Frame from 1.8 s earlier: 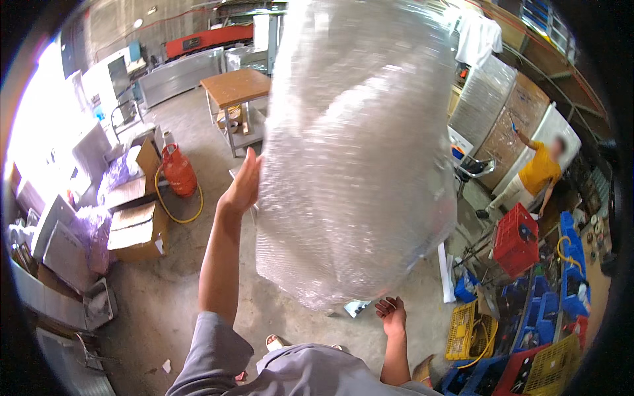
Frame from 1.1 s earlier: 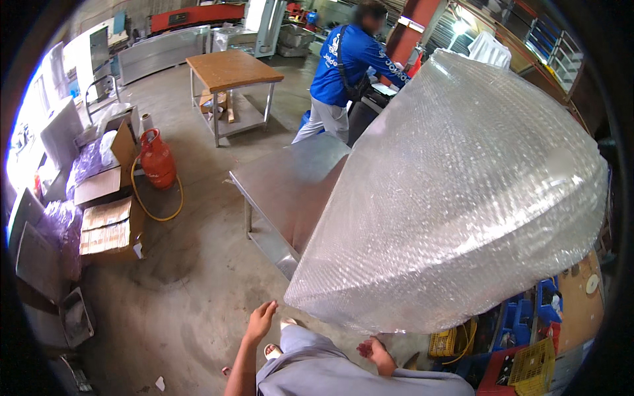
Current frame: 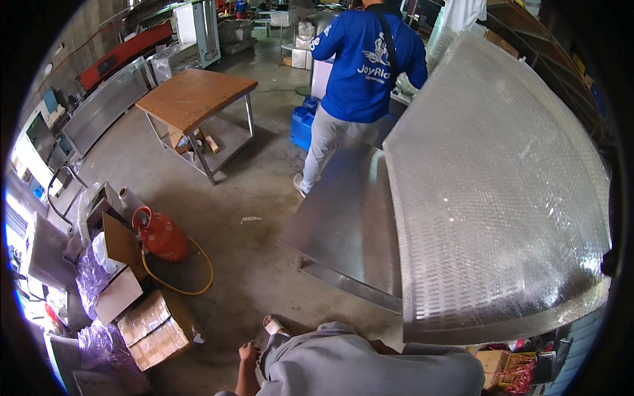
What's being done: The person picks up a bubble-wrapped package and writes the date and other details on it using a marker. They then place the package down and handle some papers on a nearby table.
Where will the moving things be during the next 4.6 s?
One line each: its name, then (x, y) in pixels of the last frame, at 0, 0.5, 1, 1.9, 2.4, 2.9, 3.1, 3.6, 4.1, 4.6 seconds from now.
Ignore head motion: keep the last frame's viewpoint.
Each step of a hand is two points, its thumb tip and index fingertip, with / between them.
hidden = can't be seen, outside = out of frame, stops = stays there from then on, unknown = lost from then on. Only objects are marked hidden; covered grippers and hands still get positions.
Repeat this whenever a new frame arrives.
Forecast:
left hand: (252, 341)/(256, 344) (223, 307)/(225, 310) (198, 262)/(200, 268) (197, 202)/(199, 206) (208, 174)/(211, 179) (235, 98)/(235, 101) (236, 93)/(235, 93) (231, 104)/(227, 103) (251, 91)/(251, 91) (287, 93)/(285, 96)
right hand: (359, 335)/(359, 335) (306, 273)/(310, 275) (310, 232)/(312, 242) (309, 241)/(314, 245) (261, 202)/(264, 205) (266, 145)/(267, 151) (271, 137)/(271, 144) (284, 128)/(284, 134) (348, 77)/(349, 80) (362, 70)/(373, 75)

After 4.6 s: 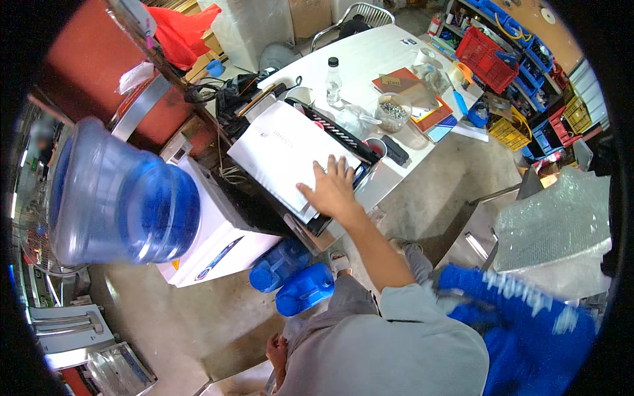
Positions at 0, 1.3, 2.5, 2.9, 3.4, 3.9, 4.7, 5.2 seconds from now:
blue and white marker pen: hidden (351, 183) (513, 335) hidden hidden hidden hidden hidden
left hand: (279, 336)/(277, 335) (306, 257)/(279, 231) (510, 323)/(503, 321) (581, 231)/(587, 203) unknown
right hand: (301, 184)/(319, 159) (353, 187)/(358, 176) (516, 323)/(502, 324) unknown

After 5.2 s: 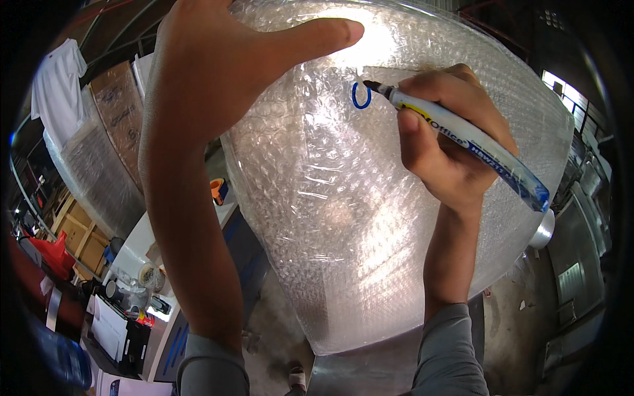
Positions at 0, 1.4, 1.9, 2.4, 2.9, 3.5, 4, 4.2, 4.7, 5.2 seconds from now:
blue and white marker pen: (460, 137) (488, 153) (466, 152) (471, 152) (487, 154) (481, 155) (508, 153) (492, 155) (480, 150) (486, 149)
left hand: (375, 51)/(290, 6) (316, 49)/(268, 4) (313, 47)/(269, 8) (314, 45)/(267, 8) (318, 43)/(266, 6) (315, 43)/(262, 3) (311, 46)/(263, 5) (310, 46)/(264, 6) (328, 43)/(262, 13) (311, 43)/(266, 4)
right hand: (395, 115)/(405, 90) (427, 128)/(439, 114) (408, 129)/(419, 119) (413, 129)/(423, 115) (427, 129)/(440, 117) (421, 129)/(430, 119) (454, 127)/(466, 115) (441, 131)/(453, 119) (429, 128)/(439, 115) (434, 128)/(443, 116)

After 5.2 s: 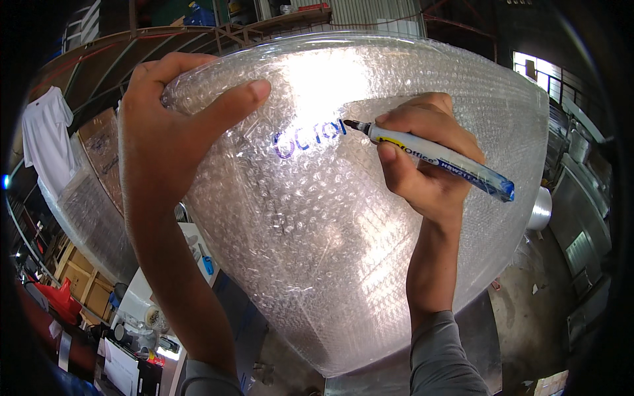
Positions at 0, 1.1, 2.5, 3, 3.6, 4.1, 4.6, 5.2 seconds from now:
blue and white marker pen: (431, 155) (454, 154) (440, 153) (445, 161) (446, 161) (443, 159) (465, 155) (495, 123)
left hand: (244, 96)/(206, 64) (254, 91)/(204, 68) (251, 92)/(205, 70) (249, 94)/(203, 75) (252, 94)/(204, 77) (250, 96)/(203, 75) (245, 97)/(201, 77) (245, 104)/(207, 78)
right hand: (373, 148)/(378, 134) (396, 144)/(406, 127) (387, 143)/(395, 129) (395, 151)/(406, 133) (389, 151)/(400, 136) (390, 147)/(399, 133) (428, 143)/(435, 126) (480, 111)/(476, 88)

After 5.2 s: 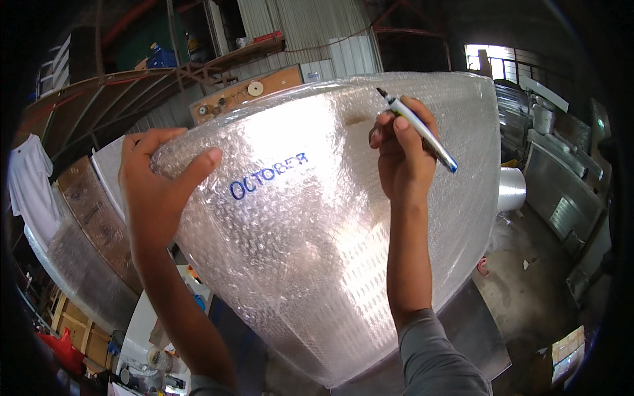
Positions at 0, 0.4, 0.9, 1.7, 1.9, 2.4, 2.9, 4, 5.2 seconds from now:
blue and white marker pen: (419, 129) (432, 130) (419, 144) (393, 165) (392, 165) (394, 163) (396, 161) (413, 159) (423, 148)
left hand: (209, 156)/(177, 136) (188, 166)/(162, 146) (176, 176)/(153, 151) (178, 175)/(147, 151) (177, 174)/(148, 152) (180, 175)/(151, 151) (180, 176)/(155, 152) (179, 175)/(151, 152) (164, 181)/(139, 158)
right hand: (401, 123)/(398, 103) (402, 123)/(402, 106) (385, 147)/(387, 129) (359, 173)/(361, 150) (357, 171)/(360, 151) (356, 166)/(360, 155) (358, 163)/(362, 148) (380, 158)/(383, 146) (390, 151)/(394, 134)

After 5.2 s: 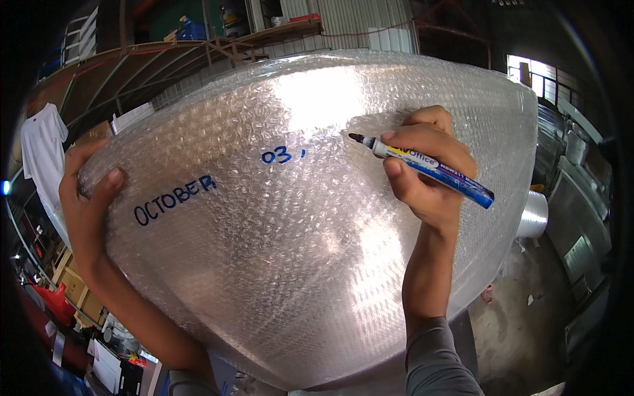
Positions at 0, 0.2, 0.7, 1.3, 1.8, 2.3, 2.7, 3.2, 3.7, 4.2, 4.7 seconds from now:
blue and white marker pen: (424, 166) (419, 167) (417, 169) (427, 163) (441, 168) (437, 172) (446, 165) (443, 168) (473, 139) (466, 260) (510, 370)
left hand: (117, 176)/(105, 149) (115, 177)/(104, 148) (115, 177)/(103, 149) (114, 177)/(104, 150) (113, 180)/(101, 152) (113, 180)/(101, 152) (114, 181)/(102, 152) (115, 180)/(101, 151) (127, 170)/(115, 144) (137, 148)/(130, 129) (148, 120)/(134, 108)
right hand: (374, 163)/(383, 140) (367, 164)/(376, 142) (369, 164)/(377, 147) (378, 154)/(386, 141) (394, 156)/(404, 141) (390, 158)/(398, 146) (401, 149)/(408, 136) (399, 152)/(405, 142) (461, 127)/(456, 107) (463, 251)/(455, 244) (512, 364)/(508, 364)

